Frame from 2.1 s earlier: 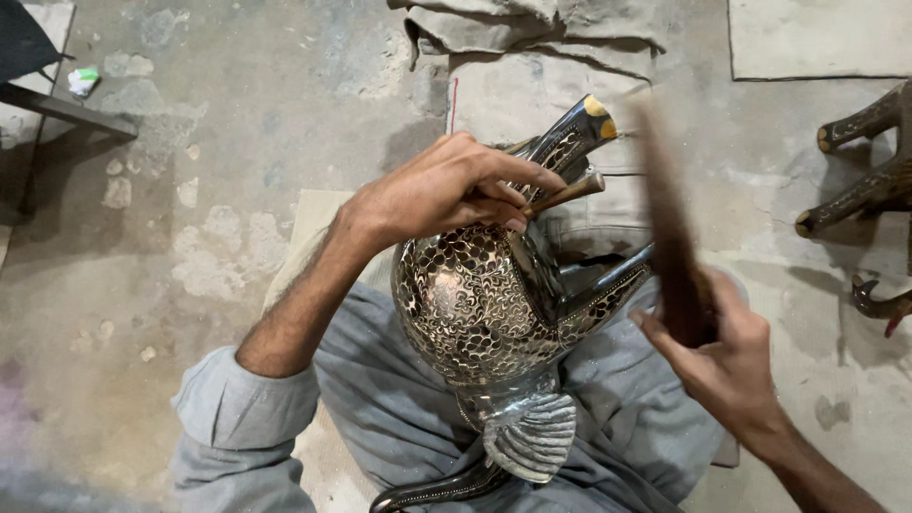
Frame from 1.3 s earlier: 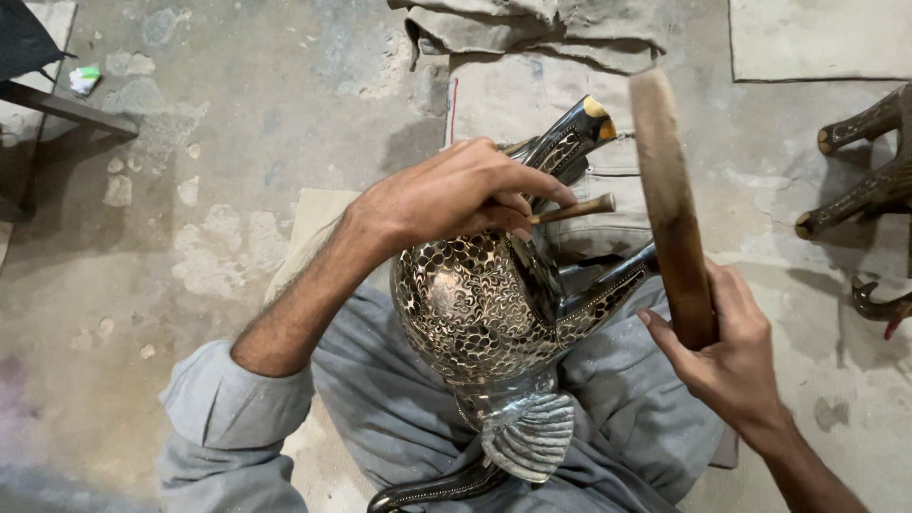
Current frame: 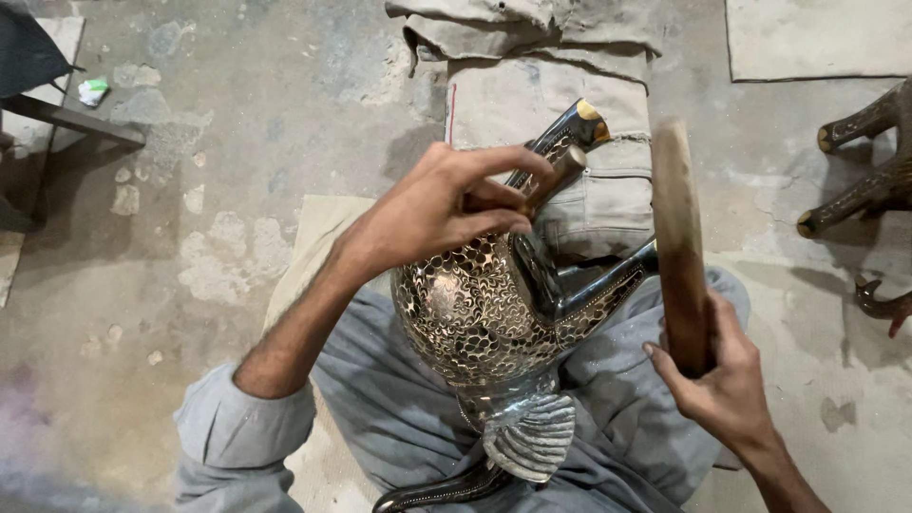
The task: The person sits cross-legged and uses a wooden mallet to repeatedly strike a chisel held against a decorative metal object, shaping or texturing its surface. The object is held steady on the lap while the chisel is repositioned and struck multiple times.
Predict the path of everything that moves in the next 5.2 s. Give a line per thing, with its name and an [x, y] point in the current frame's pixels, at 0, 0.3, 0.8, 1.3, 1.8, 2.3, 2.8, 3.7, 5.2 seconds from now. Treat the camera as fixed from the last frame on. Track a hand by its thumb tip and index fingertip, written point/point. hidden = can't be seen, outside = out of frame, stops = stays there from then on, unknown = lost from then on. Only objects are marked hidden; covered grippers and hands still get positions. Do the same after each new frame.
wooden mallet stick: [680, 249] [698, 258] [680, 288] [703, 303] [659, 336] [641, 318] [643, 321] [658, 367] [655, 308]
small metal chisel: [553, 181] [570, 218] [569, 226] [571, 226] [571, 232] [571, 236] [572, 241] [576, 247] [575, 233]
left hand: [524, 224]/[549, 175] [529, 243]/[571, 203] [531, 239]/[573, 212] [530, 242]/[574, 210] [525, 246]/[576, 217] [527, 248]/[574, 224] [518, 244]/[569, 225] [523, 254]/[569, 234] [531, 257]/[574, 227]
right hand: [653, 351]/[686, 294] [623, 352]/[652, 309] [616, 359]/[641, 335] [617, 367]/[646, 352] [611, 385]/[641, 349] [602, 392]/[633, 367] [603, 393]/[627, 376] [609, 405]/[636, 393] [620, 381]/[650, 353]

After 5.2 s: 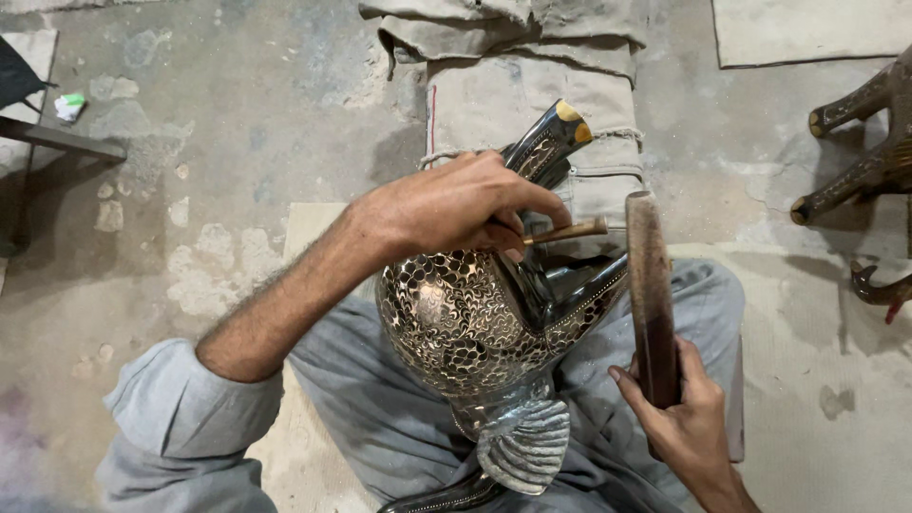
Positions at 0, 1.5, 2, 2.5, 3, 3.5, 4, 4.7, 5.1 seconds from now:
wooden mallet stick: [651, 302] [641, 320] [724, 230] [685, 156] [637, 236] [724, 268] [735, 347] [652, 281] [696, 239]
small metal chisel: [566, 232] [558, 187] [424, 175] [449, 178] [530, 227] [543, 252] [542, 285] [543, 262] [520, 222]
left hand: [523, 258]/[564, 226] [527, 206]/[571, 180] [448, 222]/[412, 151] [457, 226]/[440, 155] [495, 261]/[533, 208] [500, 266]/[545, 239] [502, 279]/[556, 269] [493, 272]/[545, 258] [491, 264]/[522, 206]
right hand: [619, 377]/[648, 348] [621, 380]/[651, 355] [669, 322]/[690, 280] [683, 269]/[710, 190] [657, 307]/[677, 244] [683, 314]/[713, 283] [679, 331]/[684, 324] [664, 337]/[692, 284] [674, 331]/[731, 266]

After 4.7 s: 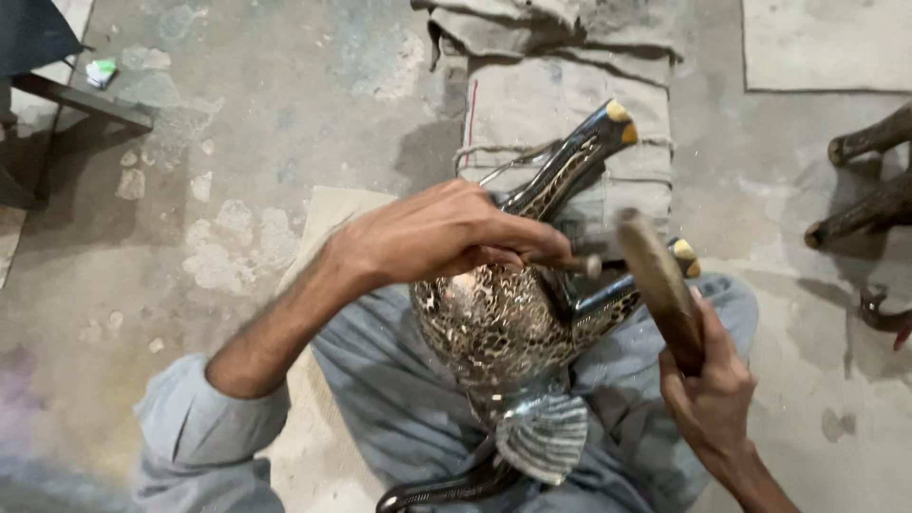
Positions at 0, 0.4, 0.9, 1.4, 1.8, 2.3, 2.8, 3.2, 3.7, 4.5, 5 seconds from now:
wooden mallet stick: [663, 292] [711, 254] [656, 254] [773, 210] [669, 259] [820, 233] [724, 266] [707, 296] [703, 301] [675, 269] [684, 274]
small metal chisel: [564, 262] [546, 221] [556, 236] [553, 231] [552, 236] [557, 237] [557, 239] [560, 237] stops
left hand: [514, 268]/[567, 258] [514, 260]/[549, 206] [512, 261]/[557, 214] [514, 260]/[555, 210] [504, 254]/[552, 213] [509, 254]/[556, 214] [511, 266]/[557, 220] [514, 258]/[560, 213] [518, 263]/[564, 216] [520, 262]/[568, 218] [519, 266]/[564, 229]
right hand: [670, 349]/[703, 298] [682, 342]/[744, 282] [668, 333]/[700, 267] [715, 310]/[767, 267] [719, 325]/[725, 263] [715, 316]/[750, 281] [711, 318]/[742, 279] [692, 329]/[712, 278] [684, 334]/[702, 277] [684, 331]/[711, 276] [692, 333]/[722, 282]

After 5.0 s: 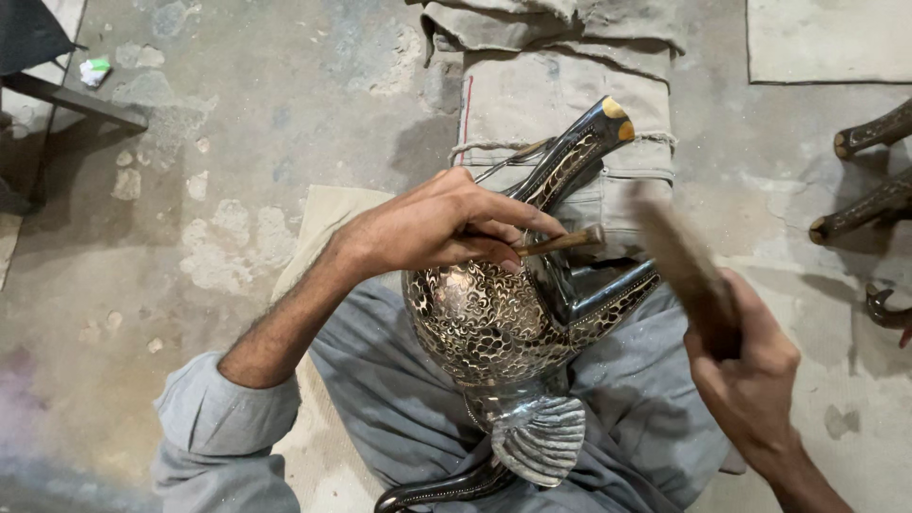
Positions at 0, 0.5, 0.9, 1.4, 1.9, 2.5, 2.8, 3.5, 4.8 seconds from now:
wooden mallet stick: [685, 271] [686, 272] [707, 307] [671, 272] [694, 191] [641, 162] [681, 67] [668, 65] [667, 113]
small metal chisel: [561, 242] [560, 244] [560, 245] [558, 246] [499, 171] [499, 176] [496, 173] [497, 175] [509, 182]
left hand: [516, 265]/[562, 227] [514, 265]/[561, 227] [510, 266]/[556, 231] [505, 264]/[552, 231] [508, 227]/[490, 157] [508, 220]/[493, 159] [502, 219]/[492, 165] [500, 222]/[492, 170] [502, 229]/[498, 172]
right hand: [693, 331]/[724, 279] [695, 326]/[722, 275] [684, 328]/[705, 271] [682, 330]/[705, 273] [711, 286]/[736, 207] [725, 217]/[695, 143] [729, 160]/[728, 63] [705, 142]/[701, 45] [708, 188]/[687, 106]

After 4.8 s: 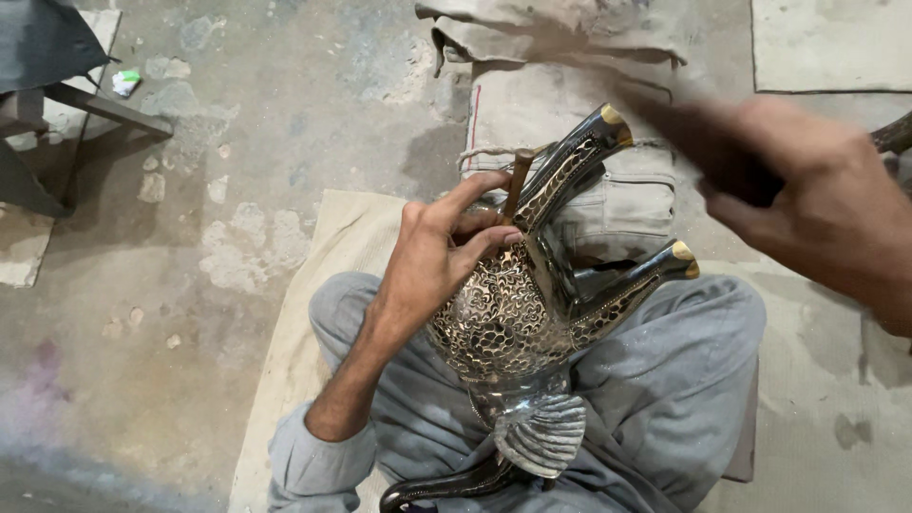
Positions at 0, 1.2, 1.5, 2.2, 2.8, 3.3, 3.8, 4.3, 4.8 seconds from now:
wooden mallet stick: [670, 121] [689, 108] [684, 128] [601, 125] [626, 146] [655, 207] [678, 206] [691, 200] [718, 207]
small metal chisel: [516, 187] [528, 187] [529, 188] [498, 183] [504, 176] [551, 207] stops
left hand: [509, 233]/[505, 177] [513, 230]/[519, 171] [512, 231]/[520, 173] [504, 223]/[495, 172] [504, 212]/[504, 152] [515, 243]/[550, 194] [519, 241]/[548, 187] [520, 239]/[553, 187] [521, 240]/[556, 190]
right hand: [711, 193]/[689, 114] [712, 199]/[731, 117] [699, 217]/[705, 134] [715, 171]/[664, 91] [726, 196]/[698, 120] [697, 281]/[704, 210] [711, 291]/[727, 209] [696, 289]/[727, 213] [703, 281]/[732, 226]

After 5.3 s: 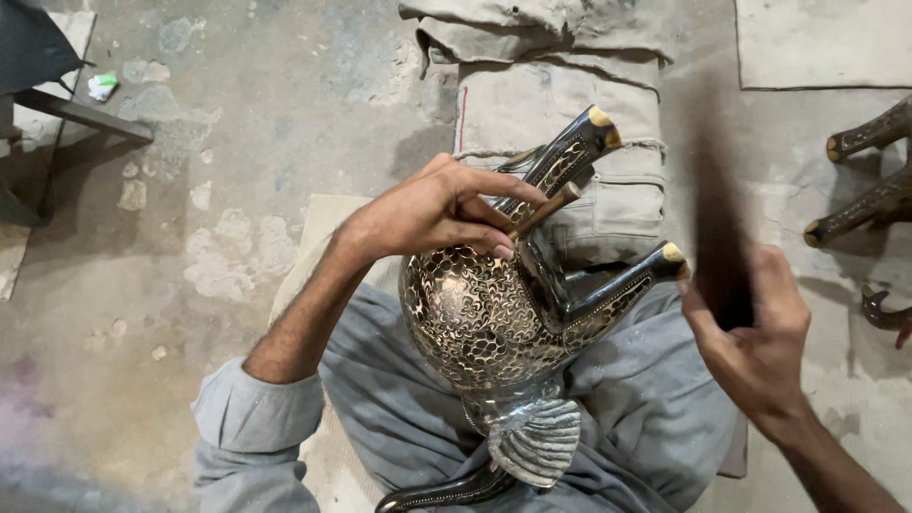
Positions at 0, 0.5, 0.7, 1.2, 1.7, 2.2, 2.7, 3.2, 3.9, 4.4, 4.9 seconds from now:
wooden mallet stick: [718, 211] [705, 221] [649, 234] [651, 241] [652, 247] [657, 253] [664, 250] [686, 237] [670, 260] [691, 283] [654, 219]
left hand: [510, 247]/[544, 197] [508, 252]/[544, 199] [506, 252]/[544, 201] [504, 256]/[548, 205] [506, 256]/[553, 205] [507, 255]/[556, 205] [507, 254]/[554, 207] [507, 253]/[555, 205] [512, 239]/[551, 190] [511, 256]/[555, 212] [515, 243]/[558, 200]
right hand: [697, 285]/[726, 245] [685, 294]/[718, 250] [673, 316]/[697, 251] [669, 320]/[695, 254] [667, 327]/[692, 261] [671, 332]/[698, 272] [673, 324]/[702, 268] [669, 293]/[711, 247] [658, 305]/[670, 242] [645, 315]/[650, 290] [652, 311]/[683, 245]

